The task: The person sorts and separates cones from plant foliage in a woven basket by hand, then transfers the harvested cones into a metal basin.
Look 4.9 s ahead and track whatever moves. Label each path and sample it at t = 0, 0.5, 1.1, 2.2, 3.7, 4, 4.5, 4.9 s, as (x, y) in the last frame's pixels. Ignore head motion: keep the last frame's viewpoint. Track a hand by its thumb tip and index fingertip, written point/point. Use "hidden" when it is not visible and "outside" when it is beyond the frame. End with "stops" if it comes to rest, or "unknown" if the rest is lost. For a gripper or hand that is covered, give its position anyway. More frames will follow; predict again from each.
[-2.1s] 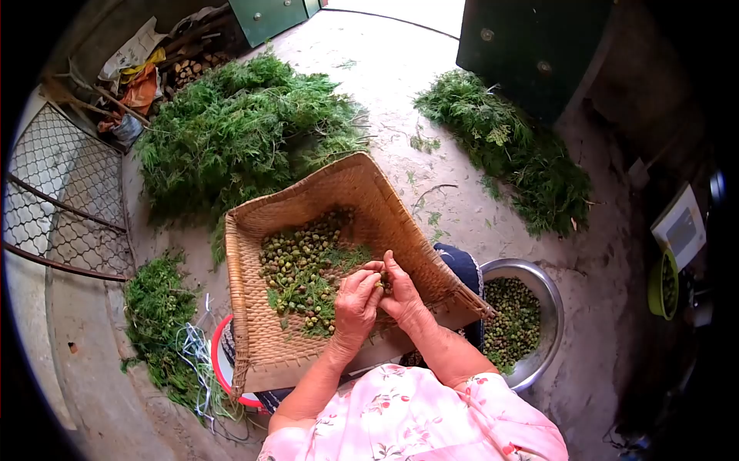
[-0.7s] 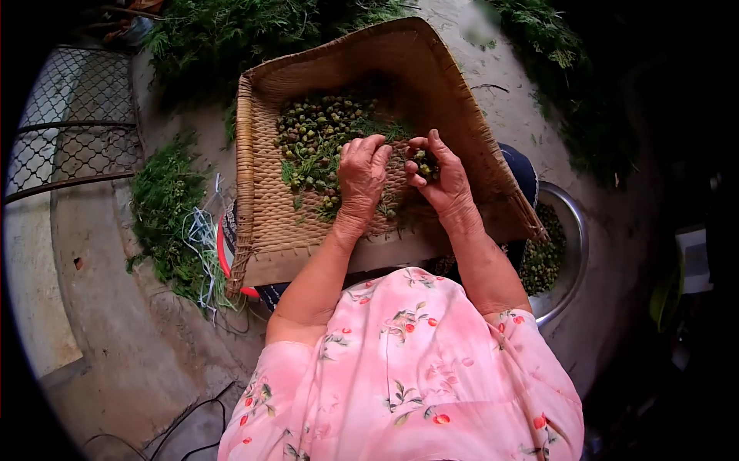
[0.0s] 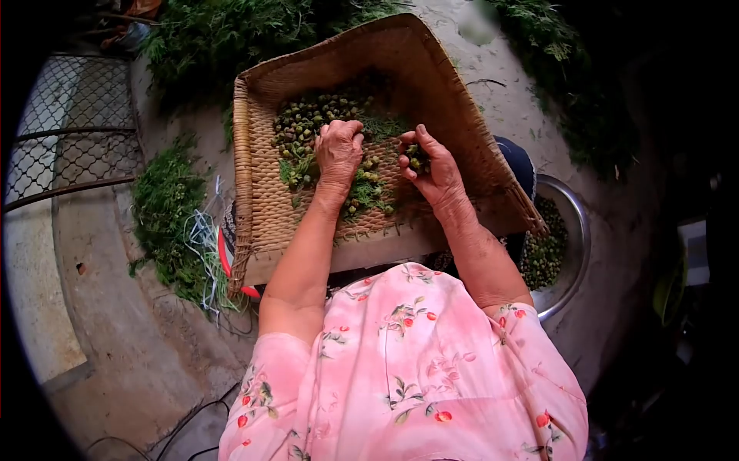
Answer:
left hand: (358, 133)/(359, 128) (362, 135)/(368, 133) (386, 138)/(390, 123) (373, 155)/(370, 147) (361, 152)/(362, 144) (382, 144)/(384, 133) (340, 152)/(338, 144) (357, 151)/(347, 149)

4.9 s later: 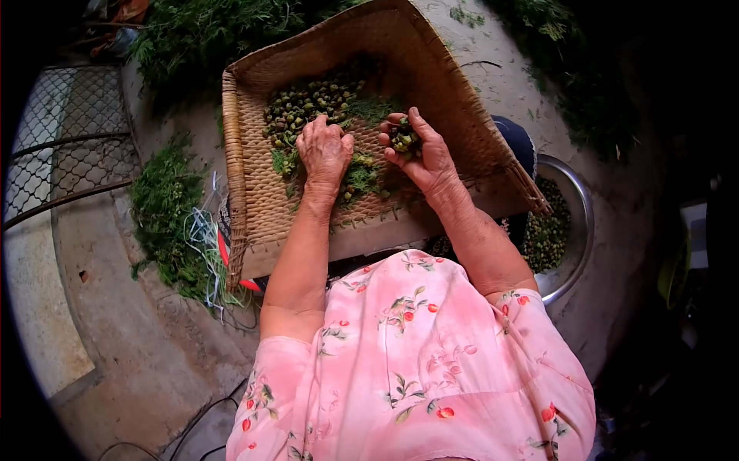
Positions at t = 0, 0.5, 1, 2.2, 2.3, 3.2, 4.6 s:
left hand: (350, 136)/(340, 135) (343, 135)/(339, 130) (365, 139)/(359, 131) (346, 147)/(339, 138) (346, 145)/(338, 138) (342, 153)/(338, 142) (343, 164)/(338, 151)
right hand: (417, 108)/(394, 117) (417, 108)/(394, 117) (418, 108)/(393, 116) (416, 109)/(393, 117) (416, 108)/(392, 116) (415, 111)/(394, 121) (587, 221)/(576, 222)

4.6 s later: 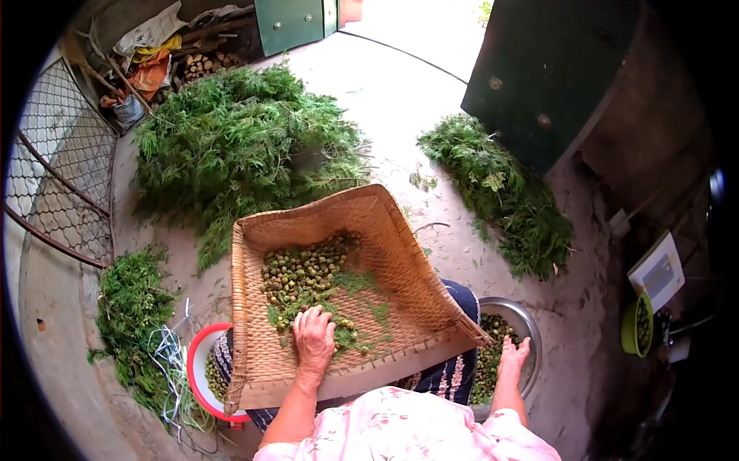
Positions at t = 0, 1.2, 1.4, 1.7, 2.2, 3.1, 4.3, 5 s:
left hand: (332, 325)/(328, 314) (329, 345)/(328, 336) (331, 347)/(330, 339) (334, 348)/(330, 340) (343, 363)/(336, 349) (339, 355)/(336, 350) (307, 325)/(309, 321) (304, 324)/(311, 321)
right hand: (530, 337)/(521, 341) (340, 347)/(335, 335) (339, 348)/(335, 335) (341, 347)/(335, 335) (344, 348)/(337, 338) (347, 350)/(349, 342) (372, 320)/(370, 315) (358, 324)/(355, 316)

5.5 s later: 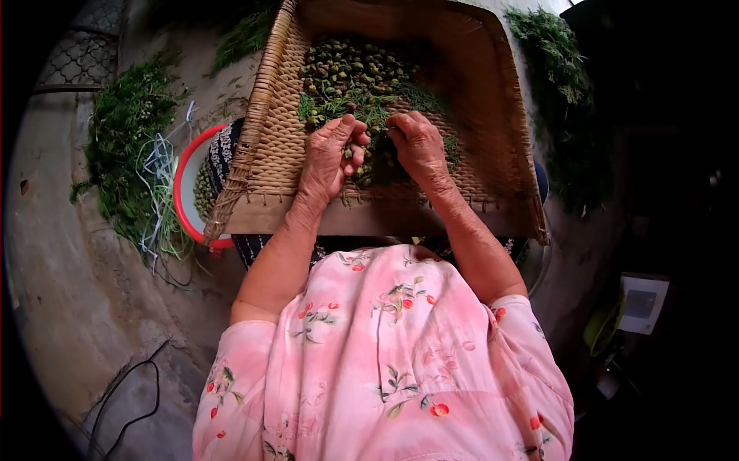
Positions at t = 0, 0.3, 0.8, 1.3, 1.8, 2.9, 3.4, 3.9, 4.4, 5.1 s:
left hand: (349, 117)/(362, 128) (349, 118)/(361, 126) (334, 110)/(357, 125) (340, 111)/(357, 125) (335, 109)/(356, 121) (345, 116)/(359, 123) (346, 118)/(360, 123) (348, 115)/(364, 126) (341, 111)/(363, 127) (349, 115)/(366, 128)
right hand: (393, 130)/(392, 121) (388, 131)/(390, 122) (388, 108)/(388, 102) (390, 101)/(387, 92) (371, 123)/(371, 112) (406, 162)/(412, 152) (395, 160)/(402, 149) (395, 150)/(398, 143) (398, 136)/(397, 126) (391, 139)/(390, 125)

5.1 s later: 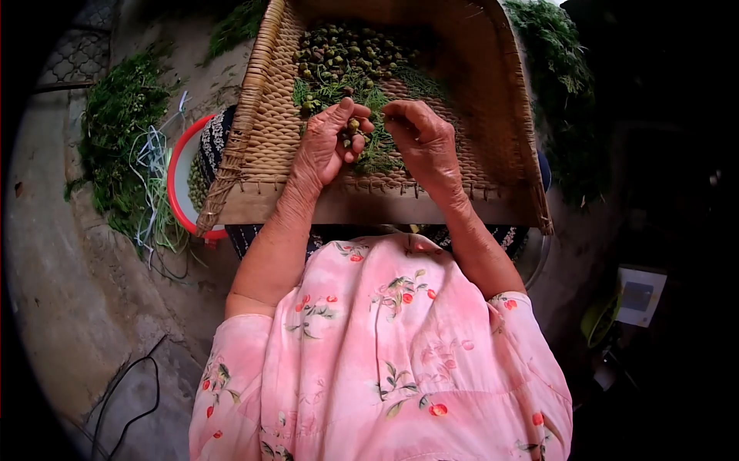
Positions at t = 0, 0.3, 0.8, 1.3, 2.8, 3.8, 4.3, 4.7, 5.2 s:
handful of green cones: (349, 131) (346, 130) (348, 128) (340, 124) (345, 132) (329, 133) (334, 131) (330, 129) (327, 128)
left hand: (346, 99)/(363, 112) (341, 97)/(363, 110) (328, 91)/(364, 107) (329, 97)/(351, 108) (343, 102)/(357, 112) (328, 105)/(337, 103) (331, 101)/(350, 107) (322, 97)/(338, 104) (318, 97)/(335, 101)
right hand: (390, 124)/(389, 109) (414, 133)/(413, 123) (399, 140)/(398, 127) (381, 139)/(381, 128) (369, 119)/(371, 120) (371, 140)/(370, 131) (384, 113)/(382, 103) (397, 147)/(396, 136) (375, 133)/(378, 125)

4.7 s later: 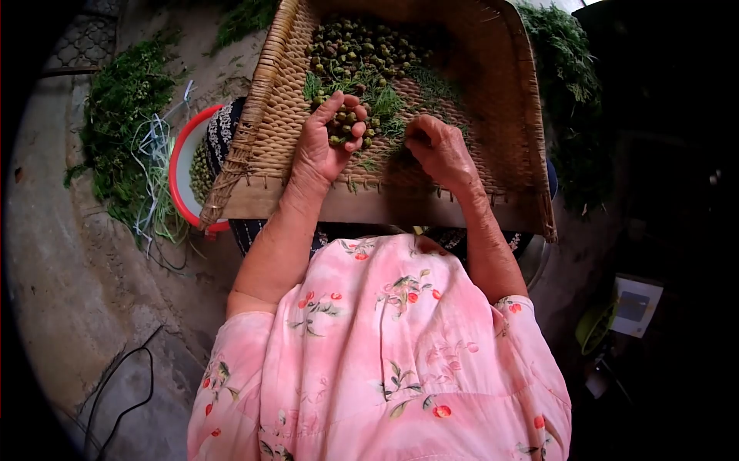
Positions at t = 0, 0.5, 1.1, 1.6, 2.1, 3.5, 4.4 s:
left hand: (335, 93)/(351, 100) (331, 93)/(348, 97) (317, 90)/(339, 97) (316, 91)/(337, 96) (317, 90)/(338, 95) (335, 96)/(351, 107) (489, 178)/(486, 162)
right hand: (408, 147)/(408, 137) (387, 133)/(390, 124) (380, 109)/(381, 103) (365, 135)/(366, 119) (381, 127)/(376, 116) (393, 100)/(367, 107) (450, 118)/(432, 125)

